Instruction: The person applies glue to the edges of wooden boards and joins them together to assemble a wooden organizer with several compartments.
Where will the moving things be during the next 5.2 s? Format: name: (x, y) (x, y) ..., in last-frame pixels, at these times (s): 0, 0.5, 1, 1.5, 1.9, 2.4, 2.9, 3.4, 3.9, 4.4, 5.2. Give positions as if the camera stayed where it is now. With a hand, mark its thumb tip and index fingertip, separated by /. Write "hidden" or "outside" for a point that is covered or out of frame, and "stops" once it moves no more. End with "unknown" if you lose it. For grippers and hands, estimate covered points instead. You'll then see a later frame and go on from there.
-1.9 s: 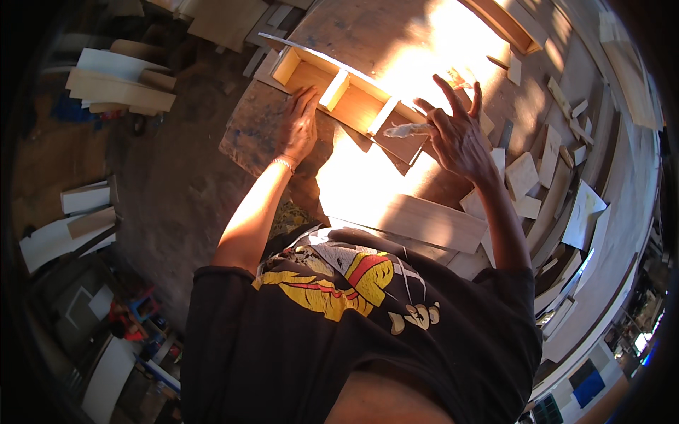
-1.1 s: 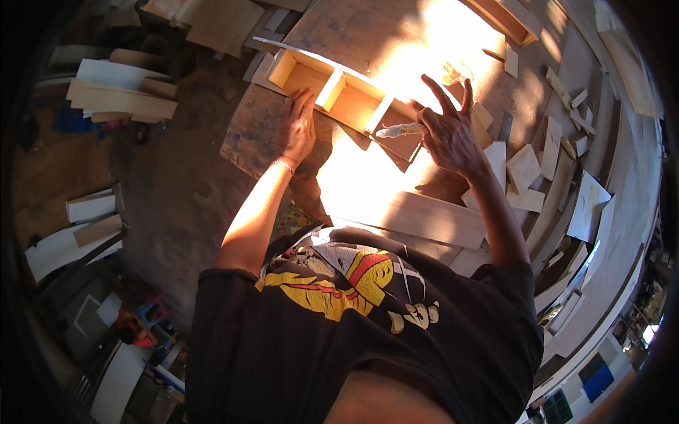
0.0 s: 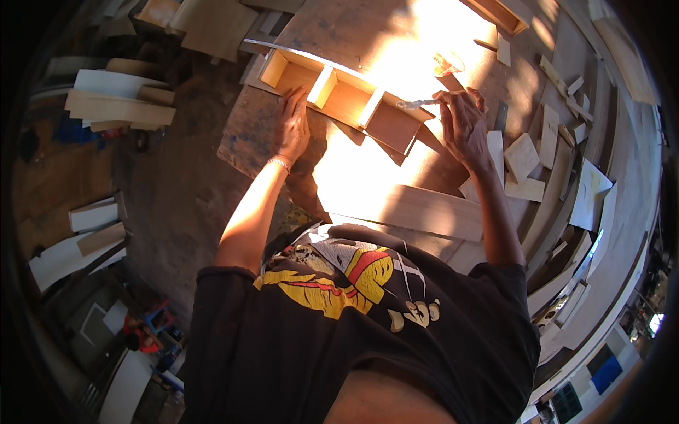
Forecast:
glue-coated putty knife: (419, 103) (407, 91) (424, 97) (417, 78) (398, 110) (435, 118) (421, 99) (426, 117) (439, 94) (444, 86) (423, 144)
right hand: (442, 104)/(439, 98) (439, 83)/(424, 78) (441, 90)/(437, 87) (423, 89)/(418, 89) (415, 108)/(415, 102) (454, 118)/(450, 111) (448, 89)/(438, 87) (436, 108)/(434, 103) (445, 105)/(438, 98) (445, 101)/(434, 87) (444, 138)/(443, 134)

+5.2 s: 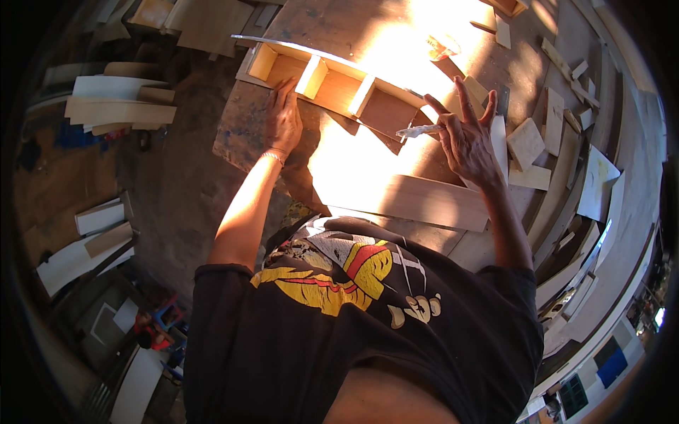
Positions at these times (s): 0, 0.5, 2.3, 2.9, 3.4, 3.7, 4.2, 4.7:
glue-coated putty knife: (420, 130) (394, 116) (398, 90) (381, 110) (360, 68) (330, 67) (337, 78) (372, 67)
right hand: (442, 124)/(441, 120) (419, 108)/(417, 100) (410, 102)/(407, 93) (403, 120)/(400, 111) (383, 81)/(387, 77) (362, 70)/(366, 60) (365, 80)/(363, 65) (387, 83)/(392, 79)

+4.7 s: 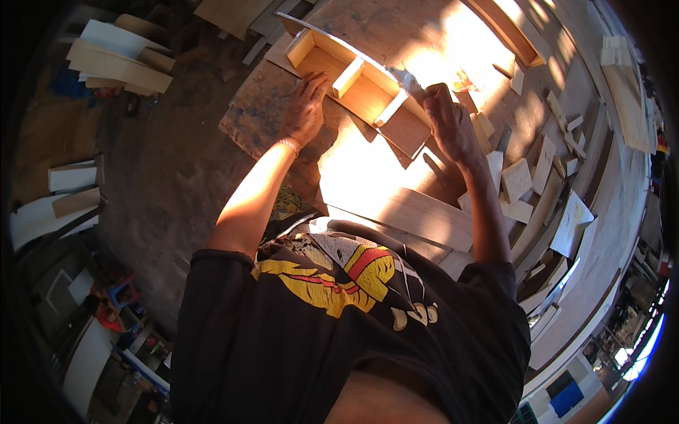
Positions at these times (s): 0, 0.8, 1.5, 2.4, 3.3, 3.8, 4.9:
glue-coated putty knife: (410, 84) (385, 136) (386, 109) (379, 125) (358, 111) (335, 87) (365, 83)
right hand: (420, 102)/(424, 99) (405, 144)/(410, 141) (406, 121)/(413, 121) (399, 133)/(405, 130) (383, 123)/(388, 118) (366, 100)/(366, 80) (395, 109)/(388, 90)

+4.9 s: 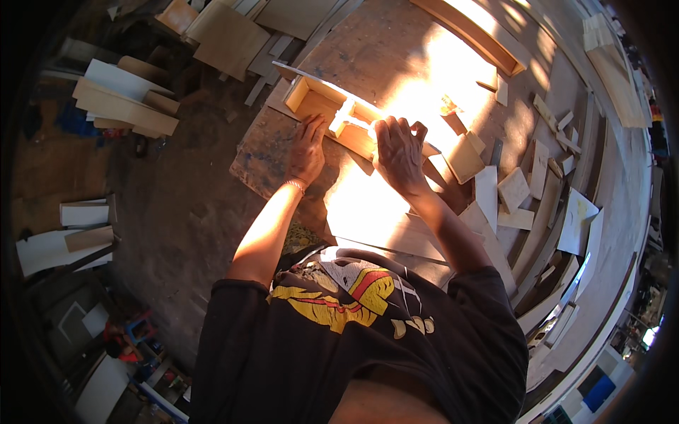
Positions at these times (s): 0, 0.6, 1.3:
glue-coated putty knife: (356, 122) (341, 120) (334, 120)
right hand: (386, 142)/(378, 126) (377, 133)/(371, 123) (361, 119)/(356, 106)

